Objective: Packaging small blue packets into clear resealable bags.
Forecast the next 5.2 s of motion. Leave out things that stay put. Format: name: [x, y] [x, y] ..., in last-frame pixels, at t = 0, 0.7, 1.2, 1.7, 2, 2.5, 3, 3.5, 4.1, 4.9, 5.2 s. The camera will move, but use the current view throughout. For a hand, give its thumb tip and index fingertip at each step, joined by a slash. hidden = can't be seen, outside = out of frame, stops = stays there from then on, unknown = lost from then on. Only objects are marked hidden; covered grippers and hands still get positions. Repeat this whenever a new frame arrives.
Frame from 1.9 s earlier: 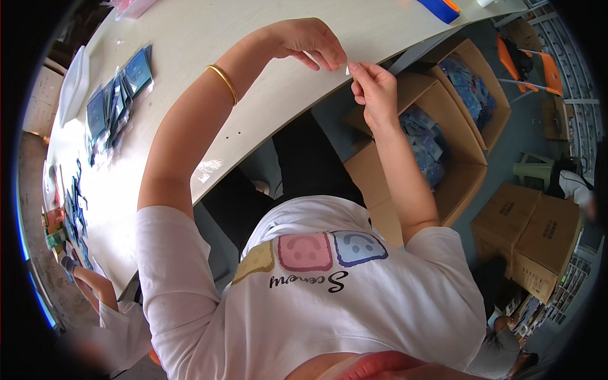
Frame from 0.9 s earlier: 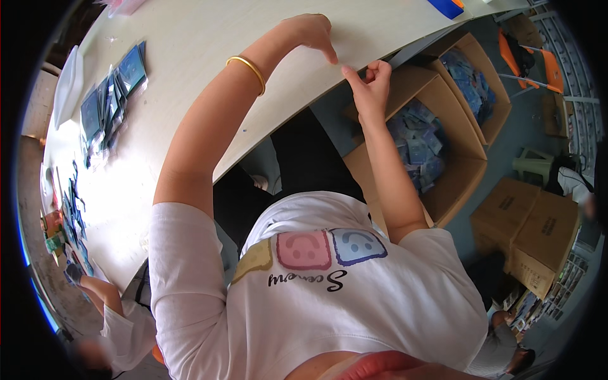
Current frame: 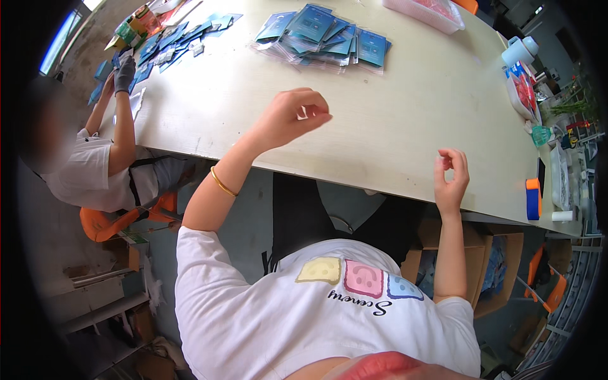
blue packet in clear bag: hidden [403, 91] [389, 92] [351, 86] [388, 105] [405, 110] [408, 115] [411, 122] stops
blue packet in clear bag: hidden [395, 98] [380, 89] [374, 82] [406, 91] [376, 99] [356, 95] stops
clear peel strip with red line: hidden hidden hidden hidden [381, 140] [401, 151] [404, 152] [395, 160] [388, 160] stops
clear peel strip with red line: hidden hidden hidden hidden hidden [376, 125] hidden hidden hidden [343, 110] [343, 110]
left hand: [327, 117]/[324, 114] [259, 85]/[266, 64] [254, 103]/[259, 90] [349, 116]/[368, 102] [361, 124]/[375, 88] [351, 142]/[365, 117] [399, 139]/[419, 129] [401, 142]/[419, 127] [401, 140]/[421, 125] [386, 147]/[390, 139] [387, 143]/[391, 137]
right hand: [439, 158]/[441, 153] [413, 132]/[410, 115] [401, 122]/[397, 111] [362, 132]/[353, 119] [392, 144]/[385, 128] [410, 158]/[410, 138] [425, 158]/[424, 144] [407, 179]/[412, 179] [416, 150]/[420, 138] [418, 159]/[421, 150] [418, 157]/[425, 154]

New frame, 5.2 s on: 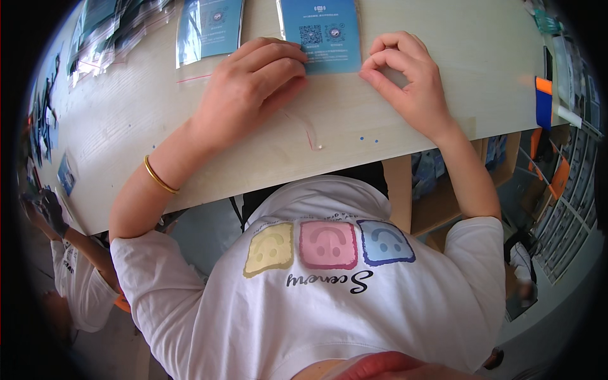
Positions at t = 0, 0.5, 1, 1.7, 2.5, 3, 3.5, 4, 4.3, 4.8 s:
blue packet in clear bag: [321, 34] [318, 32] [318, 31] [398, 2] outside stops
blue packet in clear bag: [210, 28] [210, 28] [210, 28] [209, 37] [296, 25] stops
clear peel strip with red line: [195, 78] [195, 78] [195, 78] [208, 73] [294, 128] [280, 150] stops
left hand: [294, 82]/[295, 72] [282, 94]/[320, 73] [283, 95]/[319, 70] [193, 62]/[193, 28] [293, 42]/[314, 5] [292, 40]/[315, 5] [274, 73]/[274, 63] [259, 79]/[289, 53] stops
right hand: [362, 77]/[373, 71] [369, 72]/[379, 74] [368, 73]/[380, 73] [416, 39]/[403, 16] [320, 148]/[326, 147] [337, 74]/[338, 61] [338, 76]/[341, 61] [336, 54]/[344, 53] [341, 55]/[349, 54] [338, 56]/[354, 52]

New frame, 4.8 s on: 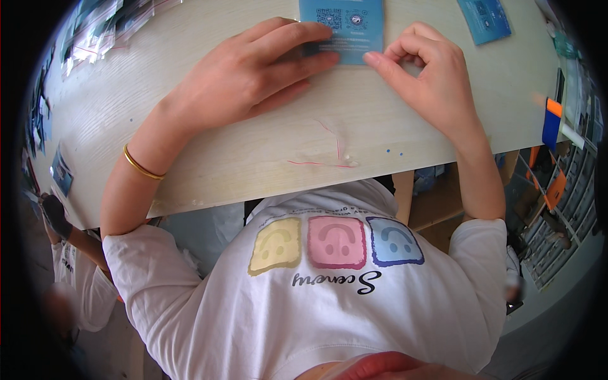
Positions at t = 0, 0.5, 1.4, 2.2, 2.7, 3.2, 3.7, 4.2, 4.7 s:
blue packet in clear bag: [343, 28] outside [463, 15] stops
blue packet in clear bag: hidden hidden [334, 25] [336, 27] [345, 27] [343, 26] [351, 29] [351, 30] [373, 3]
clear peel strip with red line: hidden hidden [337, 83] [323, 143] stops
left hand: [294, 80]/[334, 59] outside [328, 66]/outside [327, 63]/outside [309, 86]/[328, 63] [311, 74]/[314, 64] [305, 92]/[353, 65] [306, 92]/[349, 64] [270, 21]/outside
right hand: [378, 63]/[394, 62] [401, 58]/[398, 19] [379, 76]/[380, 61] [381, 126]/[388, 122] [380, 86]/[382, 80] [384, 74]/[394, 66] [392, 69]/[400, 69] [386, 69]/[400, 68] [387, 74]/[379, 34]

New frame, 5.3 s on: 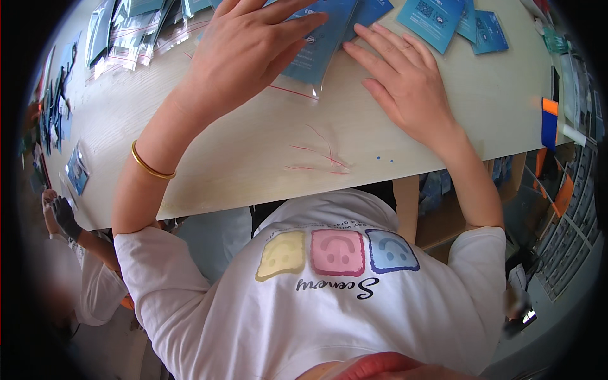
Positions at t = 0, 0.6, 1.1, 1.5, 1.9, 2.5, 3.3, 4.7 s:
blue packet in clear bag: [318, 43] [374, 41] [360, 47] [357, 52] [352, 53] [353, 54] [354, 54] [429, 49]
blue packet in clear bag: hidden [334, 17] [307, 14] [307, 14] [307, 14] [307, 14] [307, 14] [373, 28]
blue packet in clear bag: hidden [290, 12] [231, 11] stops
clear peel strip with red line: [293, 92] [380, 87] [358, 90] [334, 164] [326, 152] stops
clear peel strip with red line: hidden [330, 43] hidden hidden hidden [298, 32] [298, 32] [364, 49]
left hand: [307, 51]/[328, 13] [322, 41]/outside [345, 74]/[384, 47] [344, 81]/[377, 43] [343, 78]/[375, 40] [327, 100]/[330, 91] [315, 111]/[359, 91] [338, 30]/[373, 11]
right hand: [370, 76]/[350, 46] [403, 107]/[383, 86] [396, 87]/[399, 78] [363, 165]/[364, 164] [386, 117]/[387, 101] [386, 108]/[392, 92] [389, 86]/[395, 85] [427, 91]/[425, 65]

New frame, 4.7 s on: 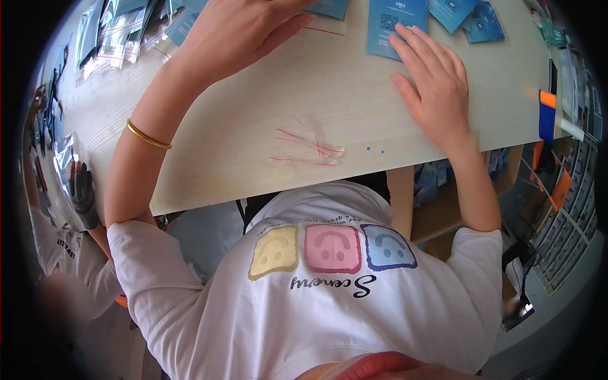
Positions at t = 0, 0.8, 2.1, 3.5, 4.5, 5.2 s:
blue packet in clear bag: [397, 27] [446, 12] stops
blue packet in clear bag: [328, 9] [339, 31] [324, 27] [329, 27] [398, 10] [398, 10]
blue packet in clear bag: [191, 9] [191, 9] [191, 9] [191, 9] [311, 30] [306, 35]
clear peel strip with red line: [323, 30] [323, 71] [294, 149] stops
clear peel strip with red line: hidden hidden hidden hidden [314, 77] [303, 132]
left hand: [296, 14]/outside [328, 57]/[359, 33] [302, 68]/[308, 58] [289, 78]/[325, 49] [301, 58]/[327, 42] [302, 63]/[316, 46]
right hand: [399, 70]/[394, 43] [359, 99]/[366, 96] [365, 74]/[367, 57] [380, 47]/[393, 38] [354, 73]/[360, 64] [325, 137]/[330, 133]

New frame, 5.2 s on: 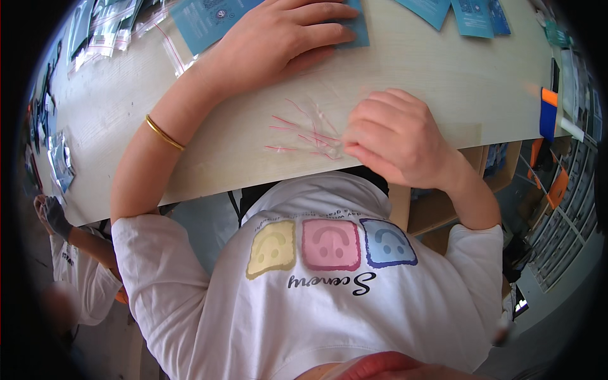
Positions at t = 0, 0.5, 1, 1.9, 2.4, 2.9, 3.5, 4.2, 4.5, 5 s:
blue packet in clear bag: [342, 24] [340, 23] [358, 21] [356, 21] [357, 21] [409, 9] [430, 13] stops
blue packet in clear bag: [211, 19] [211, 19] [211, 19] [211, 19] [211, 19] [256, 4] [331, 31] [331, 34] [330, 35] [332, 26]
clear peel strip with red line: [331, 128] [331, 143] [331, 143] [331, 143] [331, 143] [331, 143] [331, 143] hidden hidden hidden
clear peel strip with red line: [174, 51] [174, 51] [174, 51] [174, 51] [174, 51] [244, 59] [333, 83] [342, 174] [340, 156] [340, 156]
left hand: [330, 54]/[346, 36] [328, 47]/[352, 36] [319, 70]/[327, 52] [314, 72]/[356, 46] [313, 72]/[354, 45] [252, 12]/outside [336, 49]/[360, 3] [335, 54]/[356, 4] [337, 54]/[362, 6] [317, 97]/[324, 60]
right hand: [353, 134]/[360, 130] [382, 78]/[385, 63] [390, 80]/[396, 67] [390, 62]/[400, 61] [389, 58]/[403, 59] [417, 51]/[410, 21] [379, 71]/[376, 55] [360, 169]/[363, 167] [370, 139]/[372, 132] [373, 76]/[374, 70]

